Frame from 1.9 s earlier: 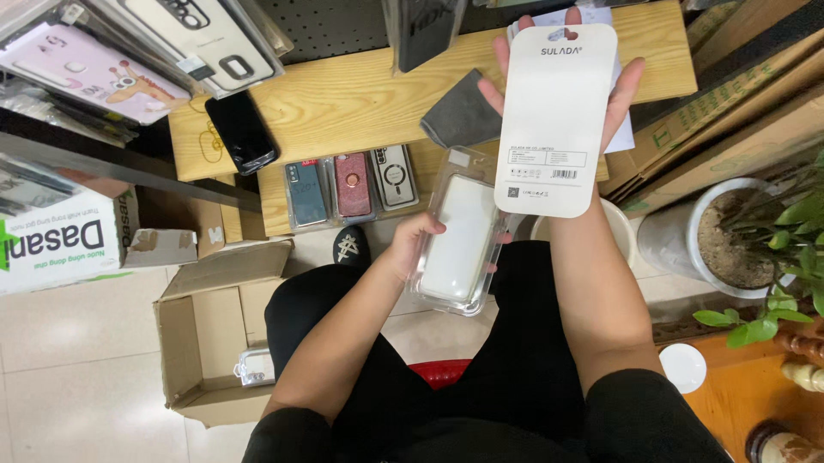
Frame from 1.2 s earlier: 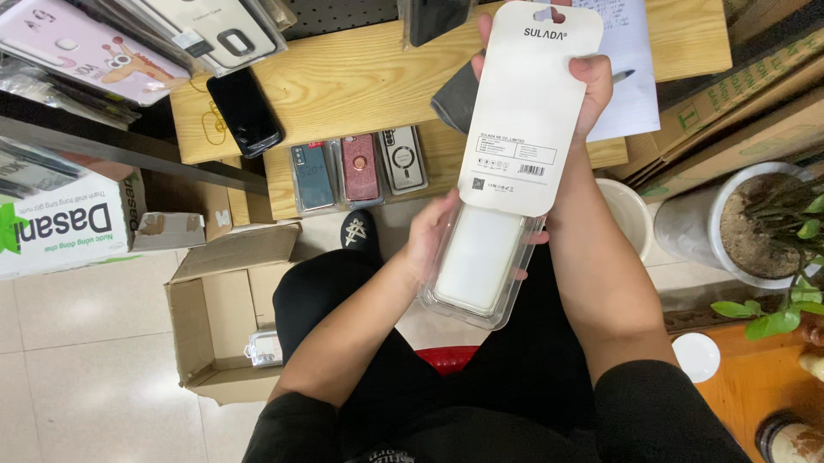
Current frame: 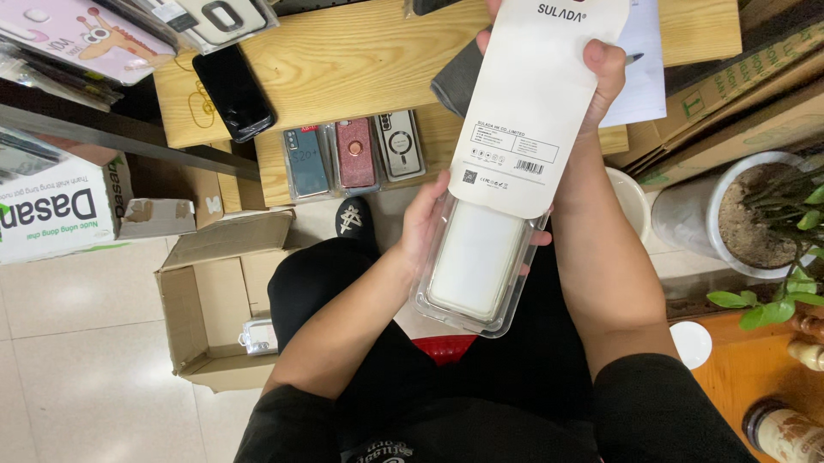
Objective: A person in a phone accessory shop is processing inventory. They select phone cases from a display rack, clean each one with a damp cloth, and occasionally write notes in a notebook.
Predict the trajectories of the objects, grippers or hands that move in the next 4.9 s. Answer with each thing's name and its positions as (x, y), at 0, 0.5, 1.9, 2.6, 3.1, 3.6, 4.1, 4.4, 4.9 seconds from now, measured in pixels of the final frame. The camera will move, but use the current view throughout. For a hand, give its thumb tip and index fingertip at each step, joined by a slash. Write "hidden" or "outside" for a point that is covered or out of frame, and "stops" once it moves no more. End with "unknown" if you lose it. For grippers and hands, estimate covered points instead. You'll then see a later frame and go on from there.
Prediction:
white SULADA backing card: (537, 100) (517, 95) (439, 166) (485, 128) (483, 128) (476, 120) (445, 171) (357, 134) (342, 143)
clear blister pack with cream phone case: (479, 255) (464, 238) (436, 174) hidden hidden hidden hidden hidden hidden
gray cleaning cloth: (456, 81) (456, 81) (456, 81) (456, 81) (456, 81) (456, 81) (456, 81) (485, 75) (472, 97)
left hand: (446, 178)/(529, 185) (433, 162)/(510, 175) (380, 126)/(464, 127) (460, 215)/(458, 143) (458, 192)/(449, 125) (455, 178)/(443, 124) (401, 146)/(463, 144) (297, 121)/(381, 97) (285, 112)/(368, 92)
right hand: (587, 54)/outside (555, 65)/(558, 23) (455, 133)/(447, 75) (499, 90)/(498, 60) (498, 89)/(510, 64) (529, 52)/(526, 35) (473, 81)/(471, 63) (501, 85)/(527, 104) (506, 64)/(517, 71)

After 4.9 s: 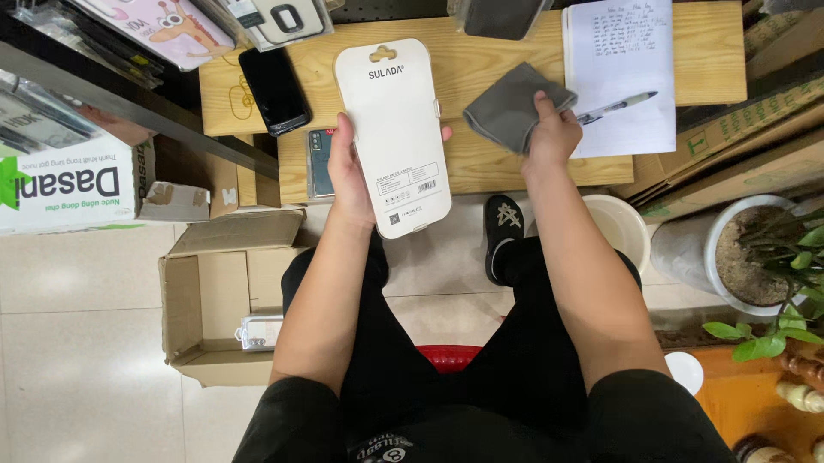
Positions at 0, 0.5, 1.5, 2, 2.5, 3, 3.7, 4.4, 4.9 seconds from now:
white SULADA backing card: (393, 138) (436, 208) (347, 106) (451, 196) (403, 112) (353, 111) (366, 105) (349, 110) (451, 171)
gray cleaning cloth: (515, 108) (433, 117) (384, 217) (458, 104) (411, 186) (392, 214) (401, 206) (392, 212) (474, 105)
left hand: (348, 103)/(420, 95) (395, 131)/(445, 116) (292, 90)/(346, 73) (425, 142)/(459, 132) (360, 99)/(401, 116) (302, 96)/(353, 77) (317, 94)/(347, 77) (302, 105)/(335, 81) (419, 146)/(463, 152)
right hand: (536, 87)/(544, 94) (444, 151)/(448, 111) (409, 240)/(375, 216) (448, 148)/(445, 81) (385, 239)/(371, 181) (403, 266)/(365, 224) (389, 253)/(377, 203) (380, 271)/(359, 219) (467, 142)/(484, 81)

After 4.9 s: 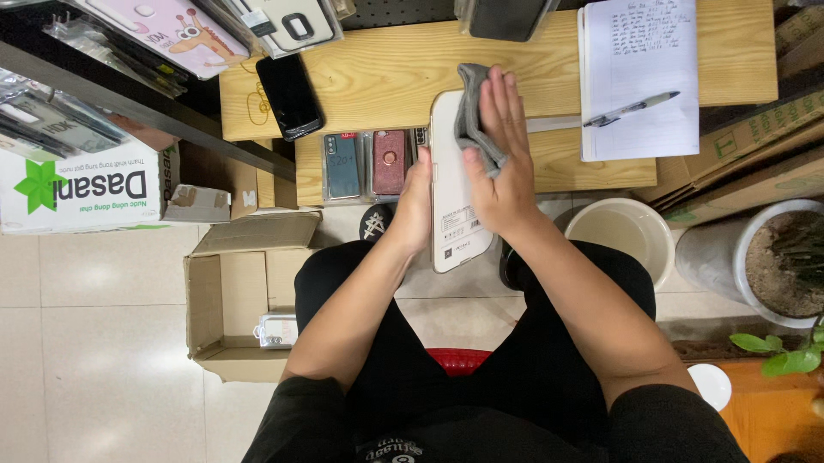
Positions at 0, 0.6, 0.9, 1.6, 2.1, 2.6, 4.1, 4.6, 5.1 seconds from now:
white SULADA backing card: (457, 180) (464, 204) (460, 189) (439, 169) (332, 117) (459, 214) hidden hidden hidden
clear blister pack with cream phone case: hidden hidden hidden hidden hidden hidden (393, 121) (414, 106) (447, 86)
gray cleaning cloth: (478, 116) (491, 126) (487, 124) (465, 134) (419, 196) (464, 117) (462, 208) (474, 192) (482, 158)
left hand: (425, 156)/(470, 161) (444, 163)/(479, 171) (435, 165)/(469, 175) (402, 152)/(440, 164) (274, 114)/(322, 93) (432, 153)/(449, 132) (393, 108)/(335, 80) (389, 112)/(362, 87) (442, 135)/(417, 108)
right hand: (470, 153)/(488, 92) (479, 175)/(469, 116) (480, 169)/(478, 111) (456, 178)/(455, 125) (423, 226)/(408, 198) (463, 175)/(454, 106) (461, 177)/(471, 196) (459, 167)/(470, 180) (470, 136)/(473, 141)

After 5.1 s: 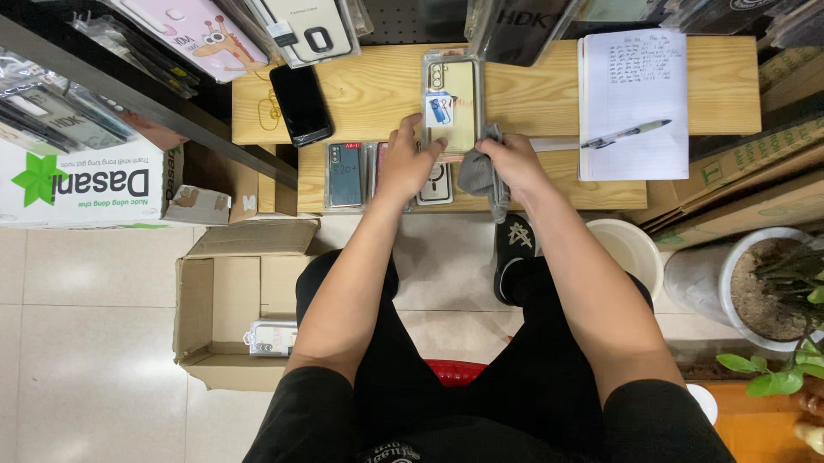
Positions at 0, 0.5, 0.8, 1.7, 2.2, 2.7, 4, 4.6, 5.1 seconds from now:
clear blister pack with cream phone case: (453, 103) (452, 97) (454, 96) (452, 82) stops
gray cleaning cloth: (484, 172) (487, 167) (509, 154) (479, 148) (492, 146) (557, 122) (556, 122) (508, 128) (442, 165)
packaged phone case with black magnetic ring: (435, 180) (435, 180) (435, 180) (435, 180) (435, 180) (435, 180) (488, 142) (462, 165) (432, 126)
left hand: (447, 148)/(423, 122) (457, 152)/(435, 133) (449, 147)/(427, 128) (446, 149)/(445, 145) (441, 140)/(445, 148) (440, 189)/(444, 205) (476, 169)/(476, 132) (449, 171)/(460, 138) (400, 135)/(441, 129)
right hand: (473, 151)/(476, 156) (489, 134)/(490, 149) (514, 128)/(510, 136) (530, 133)/(527, 159) (551, 103)/(516, 112) (630, 91)/(591, 92) (530, 108)/(505, 121) (520, 183)/(497, 133) (409, 220)/(403, 165)

